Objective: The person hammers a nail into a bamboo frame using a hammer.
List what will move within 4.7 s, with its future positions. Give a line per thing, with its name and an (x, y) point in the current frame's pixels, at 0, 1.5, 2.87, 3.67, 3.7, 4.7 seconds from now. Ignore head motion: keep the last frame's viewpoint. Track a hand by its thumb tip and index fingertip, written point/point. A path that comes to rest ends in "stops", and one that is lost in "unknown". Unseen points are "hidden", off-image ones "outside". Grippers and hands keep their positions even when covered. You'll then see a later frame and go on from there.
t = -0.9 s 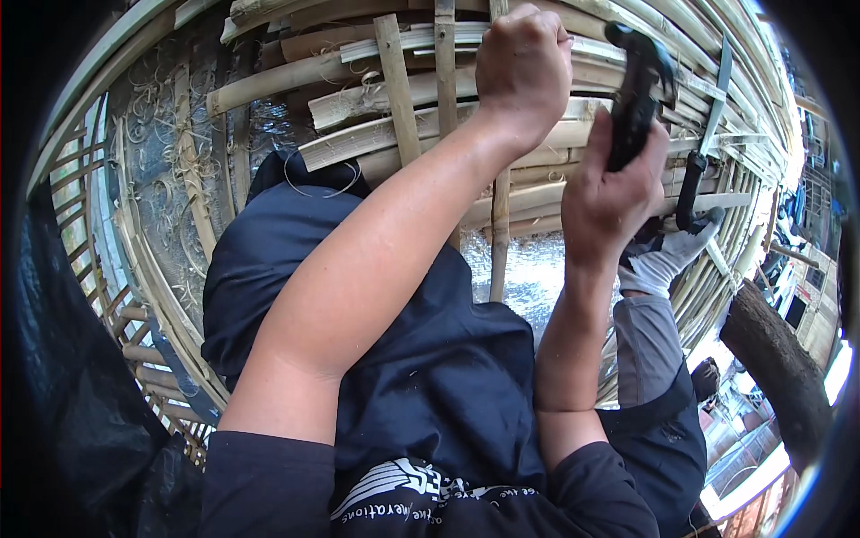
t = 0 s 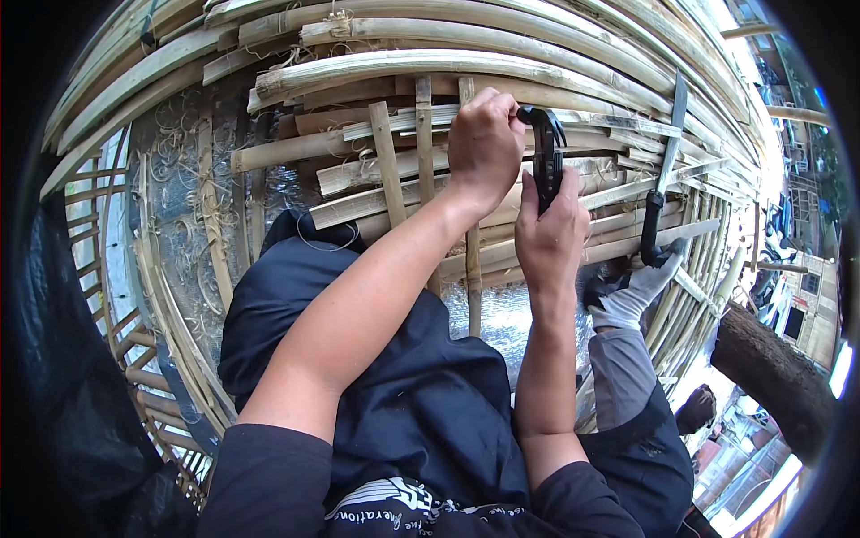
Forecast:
black multi-tool claw hammer: (547, 152) (572, 151) (609, 159) (581, 158) (578, 159) (664, 193)
right hand: (531, 179)/(553, 177) (543, 174)/(562, 177) (569, 172)/(581, 181) (542, 177)/(557, 185) (541, 176)/(558, 182) (622, 195)/(624, 175)

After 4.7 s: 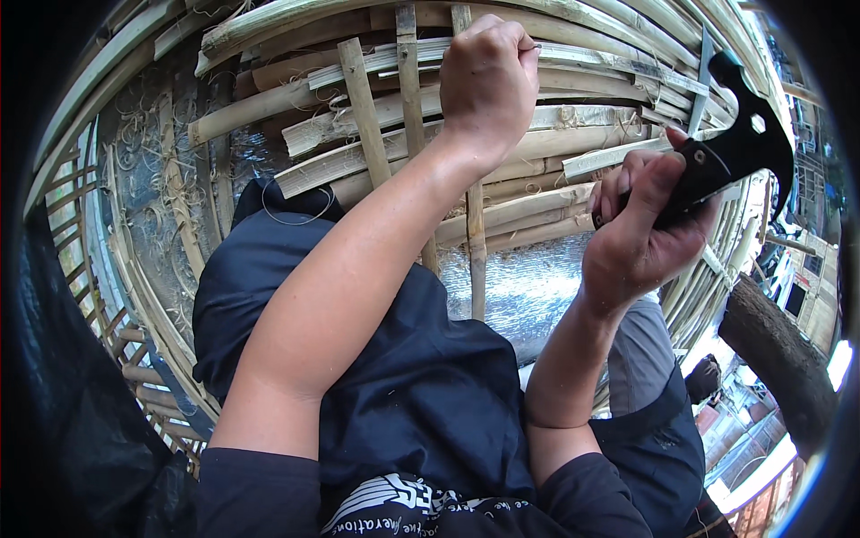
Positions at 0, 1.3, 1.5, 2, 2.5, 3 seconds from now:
black multi-tool claw hammer: (719, 159) (698, 188) (700, 184) (704, 180) (701, 177) (700, 174)
left hand: (532, 48)/(525, 53) (523, 50)/(510, 49) stops
right hand: (672, 154)/(667, 129) (702, 186)/(700, 185) (703, 185)/(701, 184) (693, 180)/(690, 177) (688, 174)/(685, 179) (685, 173)/(677, 163)

